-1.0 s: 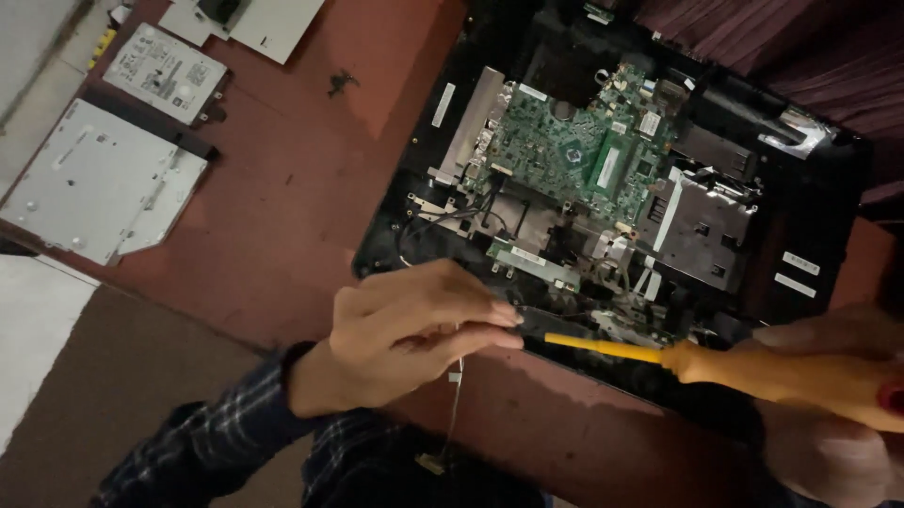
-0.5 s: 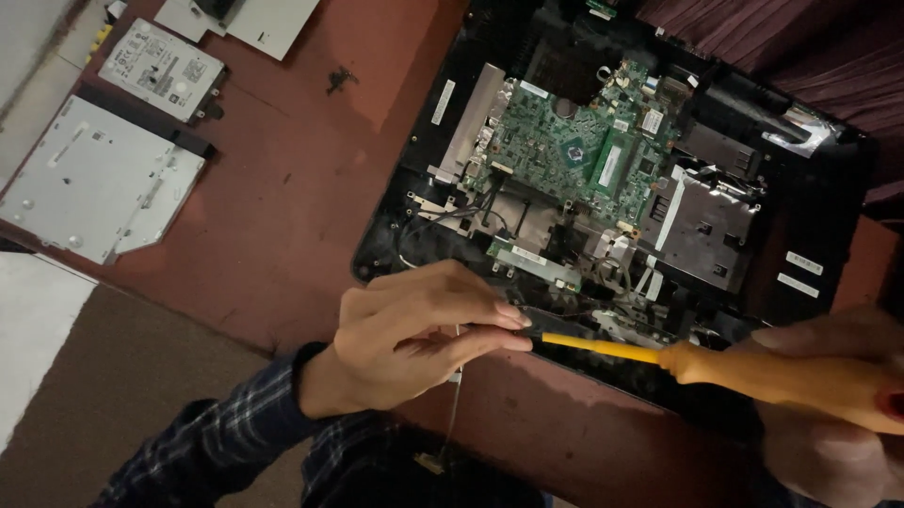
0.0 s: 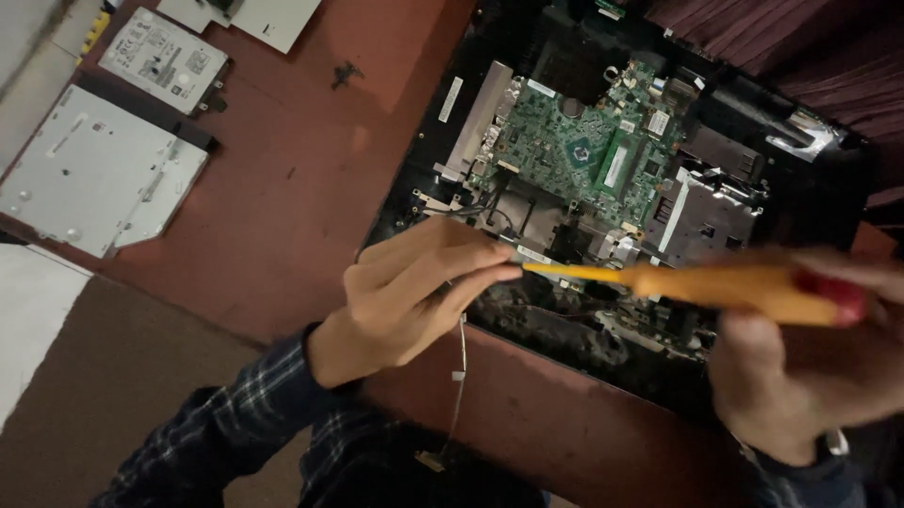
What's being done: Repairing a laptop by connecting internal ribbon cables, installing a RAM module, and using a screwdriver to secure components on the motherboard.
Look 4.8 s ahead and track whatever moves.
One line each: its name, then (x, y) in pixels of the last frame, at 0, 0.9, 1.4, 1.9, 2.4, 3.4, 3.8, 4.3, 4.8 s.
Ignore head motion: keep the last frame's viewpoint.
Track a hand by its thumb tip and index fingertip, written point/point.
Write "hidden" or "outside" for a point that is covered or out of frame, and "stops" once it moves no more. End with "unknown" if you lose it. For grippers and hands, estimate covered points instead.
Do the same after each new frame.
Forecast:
yellow screwdriver with red cap: (706, 285) (590, 251) (590, 254) (578, 262) (535, 241) (538, 234) (544, 248) (550, 250) (542, 252)
left hand: (516, 275)/(503, 251) (484, 261)/(528, 218) (484, 260)/(530, 209) (485, 260)/(529, 206) (487, 260)/(527, 215) (490, 258)/(522, 213) (494, 269)/(522, 218) (488, 261)/(529, 226) (491, 262)/(525, 229)
right hand: (750, 310)/(816, 267) (599, 272)/(634, 216) (591, 280)/(624, 227) (572, 283)/(582, 249) (542, 260)/(554, 212) (566, 267)/(559, 225) (560, 285)/(574, 258) (589, 278)/(586, 259) (571, 281)/(580, 264)

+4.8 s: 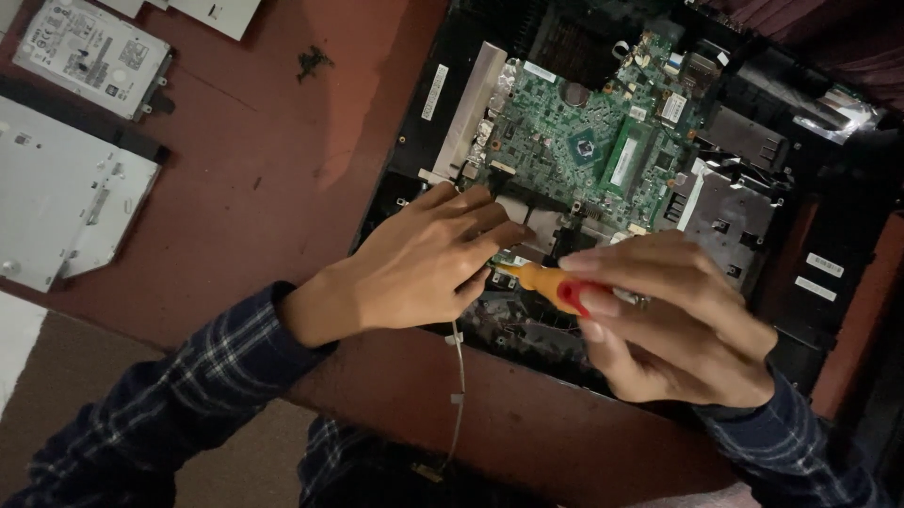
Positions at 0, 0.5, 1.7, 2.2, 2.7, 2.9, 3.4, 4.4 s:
right hand: (581, 315)/(593, 302) (572, 323)/(604, 312) (579, 326)/(594, 318) (579, 331)/(599, 327) (589, 315)/(596, 319) (577, 329)/(591, 325) (601, 332)/(595, 324) (582, 320)/(596, 317)

